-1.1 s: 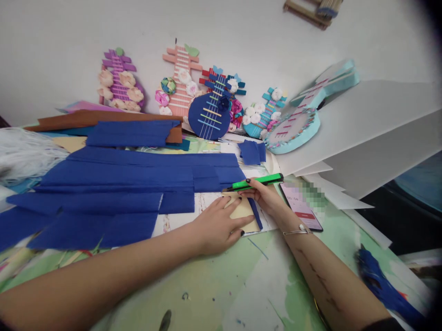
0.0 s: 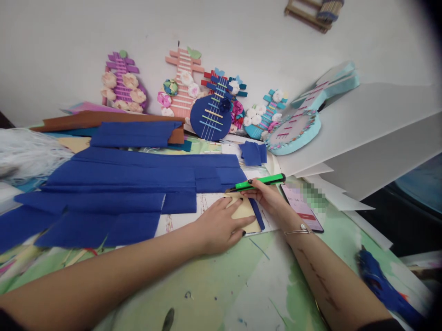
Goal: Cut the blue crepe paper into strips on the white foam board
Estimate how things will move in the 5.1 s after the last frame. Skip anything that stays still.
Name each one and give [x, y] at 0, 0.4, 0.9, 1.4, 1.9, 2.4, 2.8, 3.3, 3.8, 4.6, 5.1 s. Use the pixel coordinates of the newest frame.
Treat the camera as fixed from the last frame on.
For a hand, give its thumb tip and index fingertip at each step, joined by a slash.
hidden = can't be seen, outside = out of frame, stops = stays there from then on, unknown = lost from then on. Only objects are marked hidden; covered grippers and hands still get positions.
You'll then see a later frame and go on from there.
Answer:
green utility knife: [258, 183] [259, 183] [260, 182] [260, 183] [261, 182] [262, 181] [263, 182] [264, 182] [265, 182] [269, 182] [272, 182]
right hand: [250, 180]/[249, 182] [250, 180]/[250, 182] [251, 181]/[251, 182] [252, 181]/[251, 183] [253, 182]/[252, 182] [252, 181]/[252, 182] [254, 181]/[254, 182] [255, 180]/[256, 182] [256, 180]/[256, 182] [260, 180]/[260, 181] [262, 180]/[263, 181]

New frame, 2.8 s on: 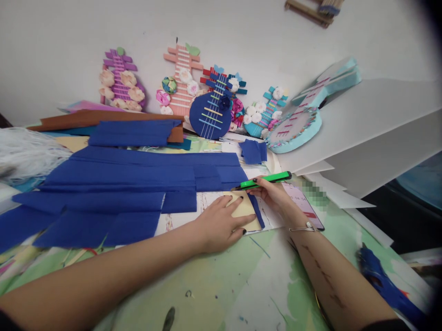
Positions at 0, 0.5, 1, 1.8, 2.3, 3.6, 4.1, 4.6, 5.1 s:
green utility knife: [264, 180] [265, 180] [266, 180] [270, 180] [272, 180] [277, 181] [284, 178] [275, 187] [268, 195]
pale yellow card template: [246, 210] [246, 210] [245, 209] [245, 210] [245, 210] [246, 210] [243, 210] [225, 215] [194, 244]
left hand: [244, 229]/[256, 218] [245, 229]/[256, 218] [245, 229]/[256, 218] [245, 229]/[256, 218] [245, 229]/[256, 218] [244, 229]/[255, 217] [249, 235]/[256, 216] [223, 247]/[230, 242] [199, 311]/[198, 321]
right hand: [255, 179]/[254, 180] [256, 178]/[256, 180] [257, 178]/[257, 180] [260, 179]/[260, 180] [262, 178]/[264, 179] [267, 178]/[268, 180] [277, 173]/[278, 173] [262, 190]/[259, 181] [274, 191]/[256, 182]

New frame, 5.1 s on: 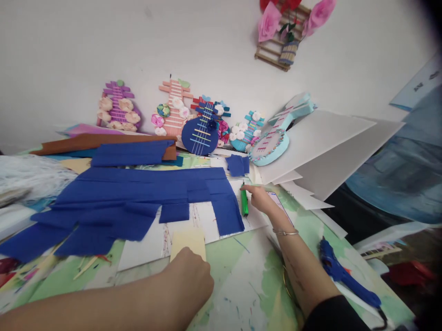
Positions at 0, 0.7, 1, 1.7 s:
green utility knife: [244, 201] [254, 202] stops
pale yellow card template: [188, 245] [189, 266] stops
gold-handled scissors: hidden [291, 272] [294, 278] [288, 232]
left hand: [192, 296]/[192, 303] [235, 222]/[246, 220] [240, 216]/[244, 223] [243, 206]/[245, 206]
right hand: [253, 198]/[239, 192] [294, 274]/[294, 274] [300, 290]/[293, 278] [271, 228]/[276, 236]

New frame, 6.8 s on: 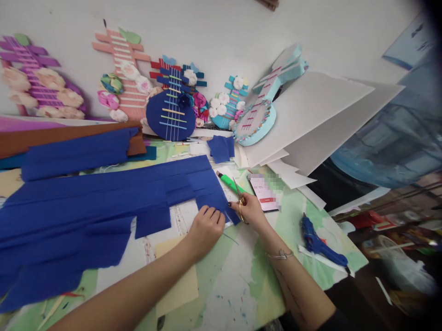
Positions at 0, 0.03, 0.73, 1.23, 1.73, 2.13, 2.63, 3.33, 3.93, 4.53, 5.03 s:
gold-handled scissors: [240, 202] [240, 202] [236, 196] [233, 198] [234, 196] [246, 215] [242, 228] [245, 235] [242, 229] [240, 227] [239, 227]
left hand: [220, 219]/[223, 216] [221, 219]/[223, 215] [215, 220]/[218, 207] [215, 224]/[218, 207] [215, 223]/[218, 207] [214, 218]/[220, 208] [218, 219]/[223, 210] [222, 220]/[224, 208] [223, 223]/[229, 216] stops
right hand: [229, 203]/[238, 205] [229, 202]/[238, 205] [227, 195]/[231, 198] [225, 202]/[232, 201] [227, 198]/[232, 199] [236, 207]/[238, 224] [235, 230]/[235, 243] [236, 237]/[244, 250] [233, 231]/[236, 241] [230, 228]/[232, 238] [230, 228]/[234, 236]

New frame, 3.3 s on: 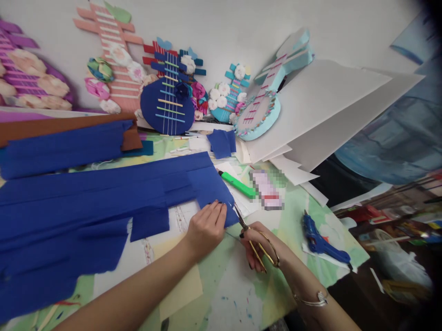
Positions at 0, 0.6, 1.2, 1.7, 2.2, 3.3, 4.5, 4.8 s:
gold-handled scissors: [251, 235] [247, 229] [244, 226] [243, 226] [244, 226] hidden [241, 221] [241, 220]
left hand: [225, 220]/[228, 207] [227, 222]/[233, 215] stops
right hand: [241, 238]/[251, 251] [237, 231]/[240, 241] [234, 228]/[237, 237] stops

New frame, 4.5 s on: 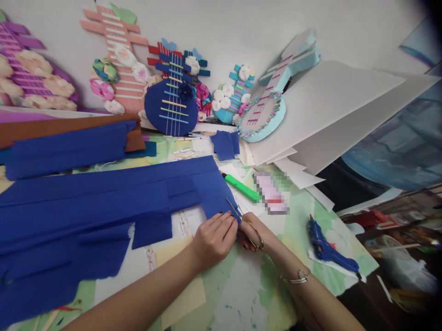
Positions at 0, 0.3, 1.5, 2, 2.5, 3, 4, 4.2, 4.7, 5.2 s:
gold-handled scissors: [245, 225] [245, 225] [244, 223] [243, 222] [248, 234] [253, 241] [255, 244] [272, 222] [262, 202] [262, 204]
large blue crepe paper sheet: [114, 207] [114, 206] [114, 207] [112, 207] [110, 214] stops
small blue crepe paper piece: hidden hidden hidden hidden [222, 209] [209, 187] [207, 187] hidden hidden hidden
left hand: [233, 229]/[240, 223] [233, 230]/[239, 223] [233, 231]/[239, 224] [234, 230]/[240, 223] [224, 208]/[230, 203] [210, 176]/[214, 176] [207, 175]/[213, 173] [214, 191]/[220, 188] [235, 228]/[238, 227] [241, 232]/[242, 227]
right hand: [232, 227]/[242, 243] [232, 231]/[241, 244] [231, 228]/[239, 241] [233, 227]/[239, 242] [237, 226]/[246, 246] [248, 238]/[238, 222] [248, 245]/[239, 228] [263, 229]/[257, 227] [262, 211]/[262, 210] [256, 210]/[257, 211]

